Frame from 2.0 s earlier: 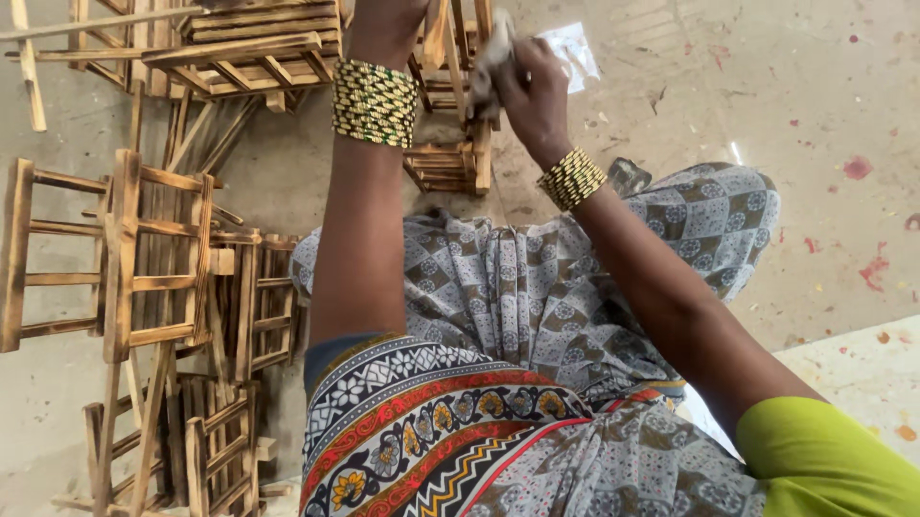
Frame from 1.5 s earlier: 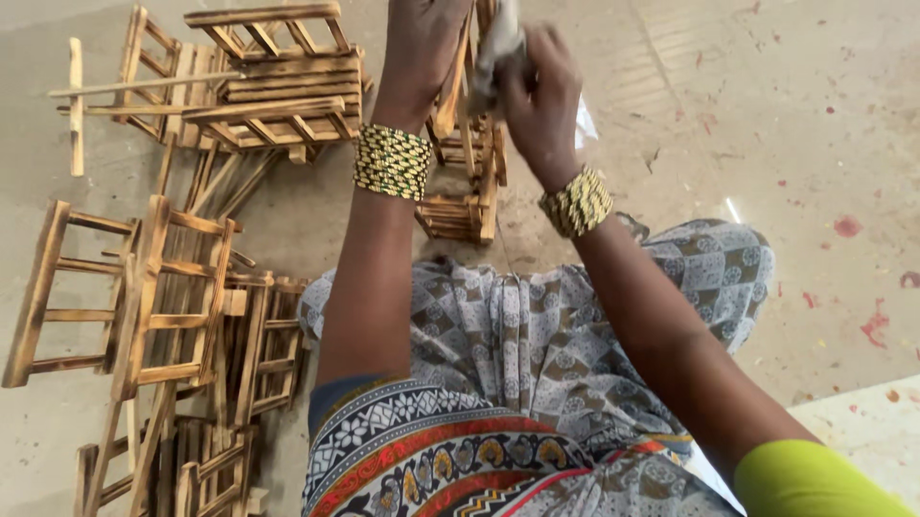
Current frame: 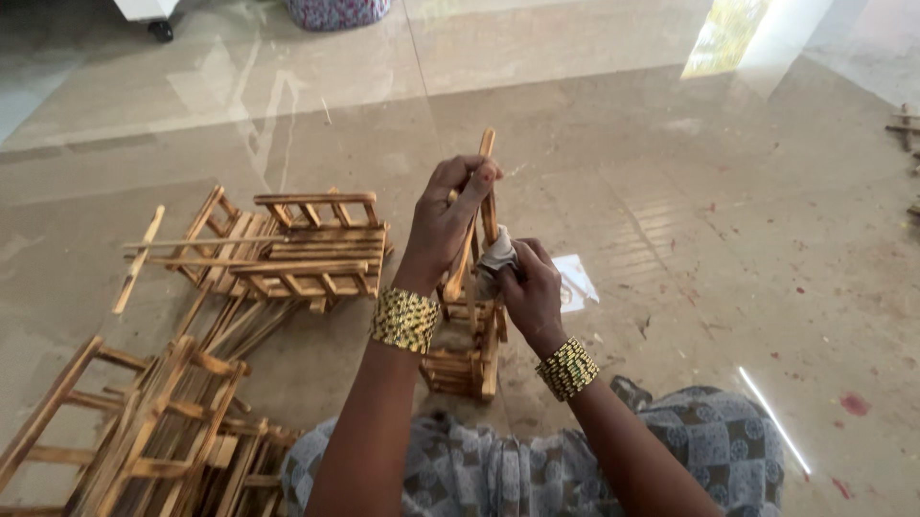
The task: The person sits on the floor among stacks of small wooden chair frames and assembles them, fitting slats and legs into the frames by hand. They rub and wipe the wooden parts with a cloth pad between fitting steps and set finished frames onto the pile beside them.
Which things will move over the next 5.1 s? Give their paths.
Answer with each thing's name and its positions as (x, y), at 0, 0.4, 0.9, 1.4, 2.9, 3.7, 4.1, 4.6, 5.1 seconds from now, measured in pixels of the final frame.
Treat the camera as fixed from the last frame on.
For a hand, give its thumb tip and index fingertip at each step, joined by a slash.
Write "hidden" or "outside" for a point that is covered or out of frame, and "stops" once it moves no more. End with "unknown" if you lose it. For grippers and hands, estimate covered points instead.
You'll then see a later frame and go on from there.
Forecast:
wooden slatted frame with long pole and crossbar: (471, 294) (479, 295) (476, 286) (468, 292) (475, 288) (473, 283) (482, 253) (480, 287) (476, 283)
off-white cloth pad: (496, 258) (505, 257) (498, 298) (476, 261) (495, 286) (496, 298) (484, 283) (510, 261) (500, 294)
left hand: (490, 171)/(495, 173) (505, 166)/(511, 169) (496, 165)/(503, 167) (458, 183)/(484, 158) (451, 228)/(466, 225) (453, 230)/(466, 211) (468, 230)/(473, 203) (463, 230)/(471, 201) (458, 226)/(470, 209)
right hand: (504, 268)/(503, 250) (512, 265)/(516, 262) (506, 297)/(508, 286) (480, 279)/(482, 253) (495, 292)/(503, 289) (495, 304)/(503, 286) (485, 303)/(489, 285) (508, 275)/(511, 255) (500, 297)/(504, 285)

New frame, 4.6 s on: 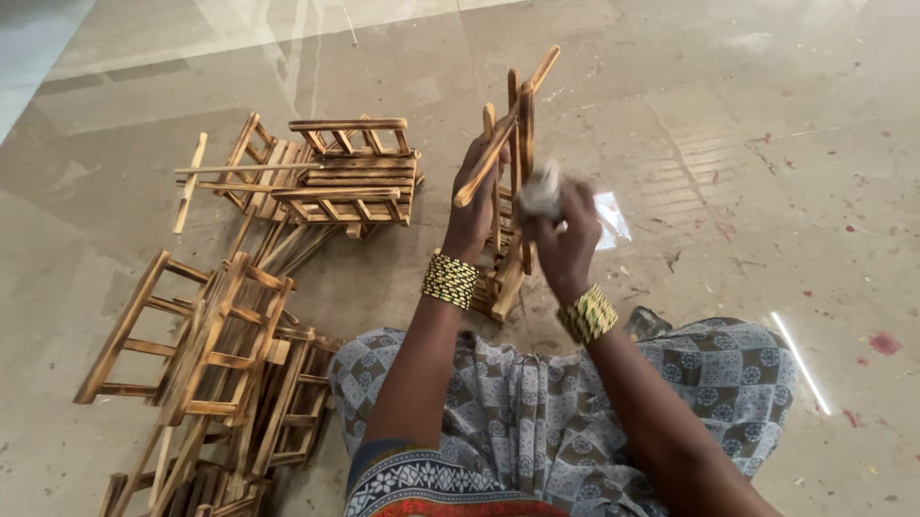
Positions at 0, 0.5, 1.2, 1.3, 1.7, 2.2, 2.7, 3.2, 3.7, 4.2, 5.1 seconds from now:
wooden slatted frame with long pole and crossbar: (509, 215) (505, 212) (509, 210) (507, 214) (525, 213) (528, 231) (523, 227) (516, 224) (517, 230) (517, 228) (513, 221)
off-white cloth pad: (540, 191) (529, 225) (514, 248) (510, 252) (524, 264) (565, 189) (559, 228) (521, 288) (561, 254) (536, 329) (517, 269)
left hand: (494, 158)/(504, 127) (490, 153)/(502, 136) (489, 220)/(501, 218) (485, 221)/(500, 225) (491, 220)/(507, 226) (482, 216)/(498, 234) (472, 212)/(491, 224) (461, 212)/(482, 223) stops
right hand: (538, 205)/(542, 185) (529, 228)/(533, 216) (523, 261)/(518, 237) (520, 266)/(512, 242) (536, 268)/(524, 253) (570, 200)/(561, 181) (552, 228)/(549, 223) (523, 298)/(516, 287) (545, 262)/(548, 251) (537, 321)/(531, 312) (525, 279)/(517, 261)

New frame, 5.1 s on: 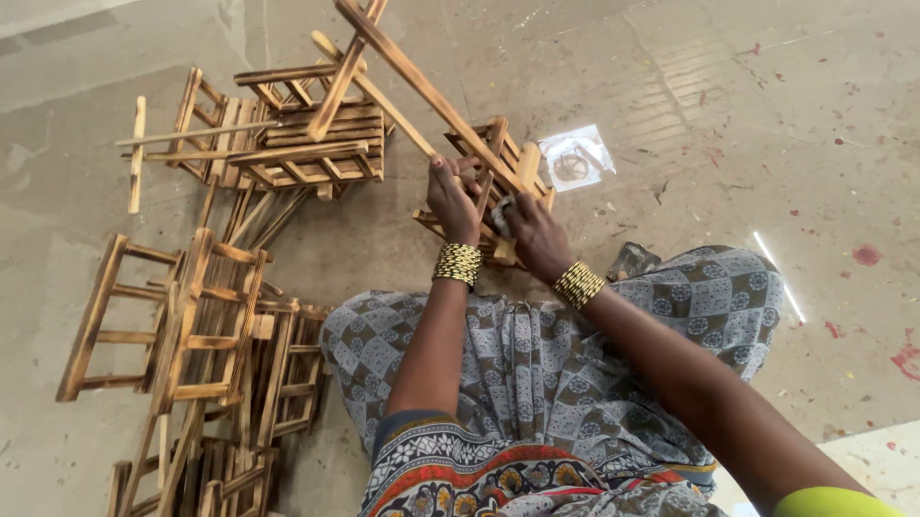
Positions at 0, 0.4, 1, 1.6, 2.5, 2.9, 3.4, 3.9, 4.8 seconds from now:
wooden slatted frame with long pole and crossbar: (493, 165) (488, 174) (471, 165) (473, 160) (485, 158) (522, 208) (519, 224) (496, 150) (508, 173)
off-white cloth pad: (502, 215) (510, 150) (490, 162) (491, 160) (504, 158) (459, 11) (487, 93) (512, 174) (533, 208)
left hand: (433, 158)/(459, 169) (438, 157)/(462, 168) (417, 161)/(445, 170) (427, 159)/(455, 170) (448, 159)/(473, 173) (490, 167)/(504, 188) (478, 158)/(495, 176) (465, 157)/(487, 172) (454, 154)/(469, 151)
right hand: (510, 225)/(501, 208) (521, 163)/(509, 145) (497, 172)/(493, 149) (496, 171)/(498, 148) (503, 164)/(504, 141) (467, 29)/outside (486, 99)/(470, 84) (520, 181)/(507, 170) (532, 212)/(531, 201)

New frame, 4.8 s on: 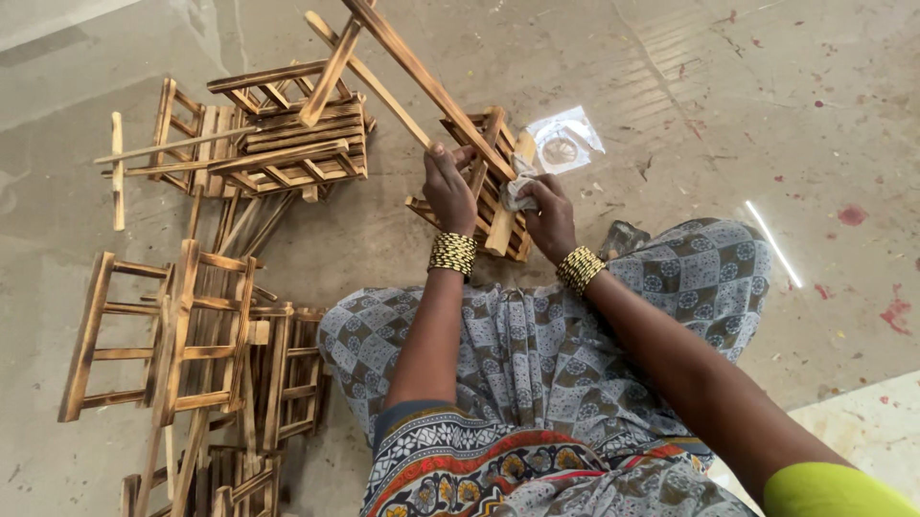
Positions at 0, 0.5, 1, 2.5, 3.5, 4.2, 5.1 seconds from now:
wooden slatted frame with long pole and crossbar: (492, 161) (479, 155) (493, 164) (485, 162) (525, 179) (515, 148) (509, 158)
off-white cloth pad: (520, 194) (514, 166) (520, 144) (500, 252) (469, 13) (537, 124) (520, 90)
left hand: (436, 146)/(452, 142) (431, 148)/(447, 146) (437, 149)/(454, 151) (418, 152)/(442, 157) (496, 162)/(504, 160) (479, 83)/(449, 51) (438, 44)/(461, 34)
right hand: (520, 198)/(518, 187) (517, 174)/(515, 160) (518, 156)/(510, 146) (502, 230)/(506, 231) (457, 31)/(476, 10) (521, 136)/(538, 116) (508, 87)/(512, 75)

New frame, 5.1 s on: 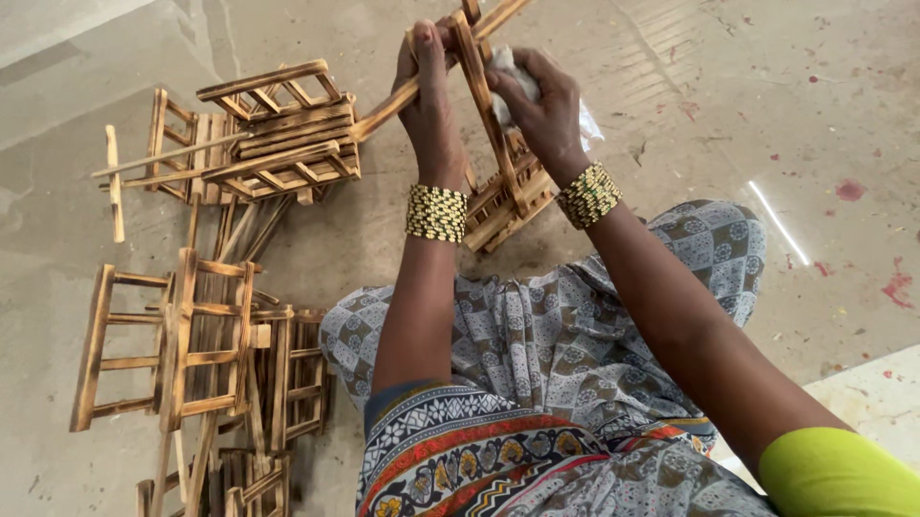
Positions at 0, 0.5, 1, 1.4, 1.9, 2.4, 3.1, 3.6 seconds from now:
wooden slatted frame with long pole and crossbar: (499, 151) (514, 147) (505, 150) (520, 146) (515, 144) (510, 155) (498, 175) (499, 47)
off-white cloth pad: (507, 82) (529, 62) (542, 97) outside (543, 9) (522, 74) (474, 52) (431, 110)
left hand: (421, 40)/(444, 29) (460, 27)/(486, 33) (441, 26)/(470, 32) (476, 26)/(500, 28) (461, 31)/(489, 32) (440, 57)/(489, 31) (494, 79)/(493, 49) (464, 91)/(496, 63)
right hand: (495, 80)/(499, 67) (522, 67)/(526, 58) (531, 86)/(542, 68) outside (553, 22)/outside (516, 104)/(505, 81) (469, 72)/(465, 36) (439, 137)/(416, 119)

